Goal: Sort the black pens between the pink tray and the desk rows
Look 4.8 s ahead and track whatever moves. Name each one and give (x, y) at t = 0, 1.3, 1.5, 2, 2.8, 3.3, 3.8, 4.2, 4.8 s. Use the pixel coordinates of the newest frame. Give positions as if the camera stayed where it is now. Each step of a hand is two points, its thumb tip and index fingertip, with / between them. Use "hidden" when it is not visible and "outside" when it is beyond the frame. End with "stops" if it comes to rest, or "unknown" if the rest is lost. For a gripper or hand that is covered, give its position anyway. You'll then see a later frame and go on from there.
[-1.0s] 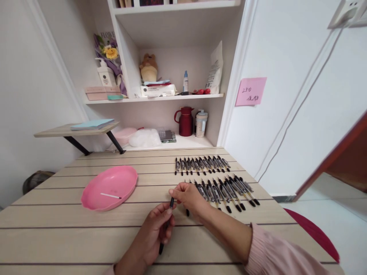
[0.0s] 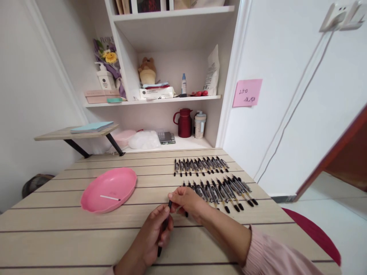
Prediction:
black pen with clear barrel: (165, 228) (163, 225) (164, 226) (164, 225) (163, 227) (164, 220) (170, 199) (174, 199) (176, 197)
left hand: (171, 207)/(173, 213) (168, 207)/(172, 211) (168, 207)/(171, 211) (168, 207)/(171, 212) (166, 208)/(171, 212) (171, 202)/(173, 207) (173, 190)/(172, 191) (175, 186)/(174, 188) (176, 197)/(177, 197)
right hand: (168, 193)/(173, 200) (178, 181)/(179, 180) (182, 189)/(181, 190) (185, 206)/(180, 210) (187, 206)/(182, 206) (200, 211)/(196, 213) (199, 237)/(194, 240) stops

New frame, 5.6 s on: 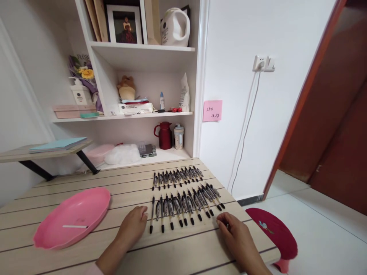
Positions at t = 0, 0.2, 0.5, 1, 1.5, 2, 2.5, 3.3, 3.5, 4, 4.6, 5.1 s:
black pen with clear barrel: (216, 196) (216, 196) (216, 196) (216, 196) (216, 196) (216, 196) (216, 196) (216, 191) (197, 197) (180, 224) (186, 220) (185, 220)
left hand: (145, 215)/(149, 211) (149, 213)/(154, 213) (149, 212)/(154, 210) (147, 211)/(152, 205) (148, 210)/(151, 205) (148, 210)/(152, 205) (148, 210)/(152, 205) (179, 195)/(181, 193) (189, 192)/(188, 191) (186, 200)/(188, 203) (190, 209)/(195, 213) (190, 211)/(195, 218)
right hand: (221, 222)/(220, 227) (221, 221)/(221, 226) (224, 221)/(223, 225) (225, 220)/(224, 223) (225, 219)/(224, 223) (225, 220)/(224, 223) (224, 218)/(224, 223) (223, 199)/(225, 205) (208, 209)/(212, 216) (223, 195)/(223, 188) (214, 197)/(211, 194) (196, 195)/(195, 196)

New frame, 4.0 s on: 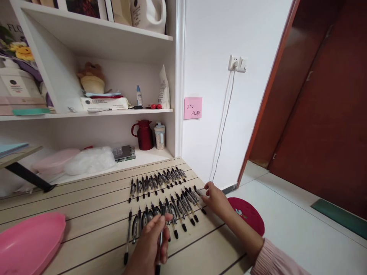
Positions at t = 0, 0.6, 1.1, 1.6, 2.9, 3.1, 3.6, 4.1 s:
black pen with clear barrel: (160, 246) (167, 239) (165, 240) stops
left hand: (166, 215)/(170, 216) (171, 225)/(177, 227) (171, 228)/(178, 234) (173, 229)/(178, 236) (173, 230)/(178, 237) stops
right hand: (206, 196)/(205, 190) (197, 203)/(194, 200) (177, 209)/(177, 208) (177, 214)/(178, 213) (176, 215)/(175, 214) (177, 217)/(175, 217) stops

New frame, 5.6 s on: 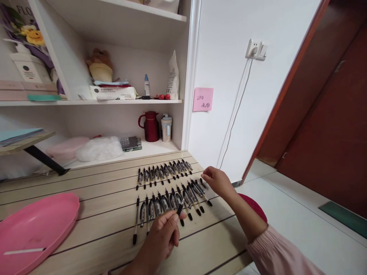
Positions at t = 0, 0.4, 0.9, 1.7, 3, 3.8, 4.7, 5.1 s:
black pen with clear barrel: (173, 225) (170, 224) (167, 223) (166, 223) hidden (40, 239) stops
black pen with clear barrel: (201, 192) (201, 192) hidden hidden (201, 195) (175, 208) (170, 228) (179, 225)
clear and black pen cap: (204, 183) (206, 180) (180, 189) (178, 199) hidden (54, 217) stops
left hand: (179, 214)/(184, 220) (176, 213)/(182, 219) (176, 213)/(182, 218) (176, 218)/(178, 227) (87, 206)/(87, 200) (172, 199)/(175, 200) (175, 208)/(182, 215) (182, 214)/(188, 221)
right hand: (201, 178)/(203, 179) (207, 182)/(206, 179) (183, 188)/(181, 181) (177, 203)/(176, 197) (209, 201)/(211, 206) (188, 219)/(192, 222) (208, 193)/(207, 190) (193, 189)/(192, 186)

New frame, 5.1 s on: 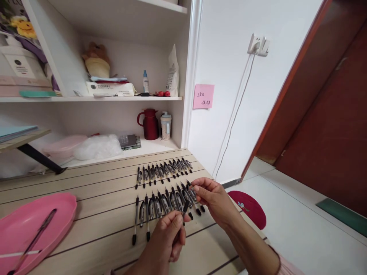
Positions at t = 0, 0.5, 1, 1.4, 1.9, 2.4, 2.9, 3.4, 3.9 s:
clear and black pen cap: (200, 186) (200, 186) (200, 186) (200, 186) (200, 186) (200, 186) (200, 186) (201, 183) (200, 177)
right hand: (194, 188)/(193, 186) (192, 195)/(191, 188) (193, 201)/(188, 192) (190, 202)/(188, 199) (189, 203)/(186, 199) (189, 201)/(188, 199) (188, 199)/(188, 200) (203, 184)/(202, 178) (200, 176)/(198, 171)

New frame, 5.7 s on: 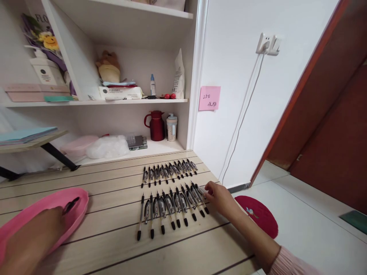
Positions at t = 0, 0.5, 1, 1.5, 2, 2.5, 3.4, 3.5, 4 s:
black pen with clear barrel: (200, 198) (200, 194) (174, 221) (176, 218) (180, 224) stops
right hand: (208, 195)/(207, 193) (209, 203)/(207, 200) (189, 218)/(192, 218) (209, 199)/(205, 191) (196, 193)/(195, 190) (192, 201)/(188, 197) (191, 205)/(192, 205) (190, 204)/(189, 202) (189, 206)/(192, 204)

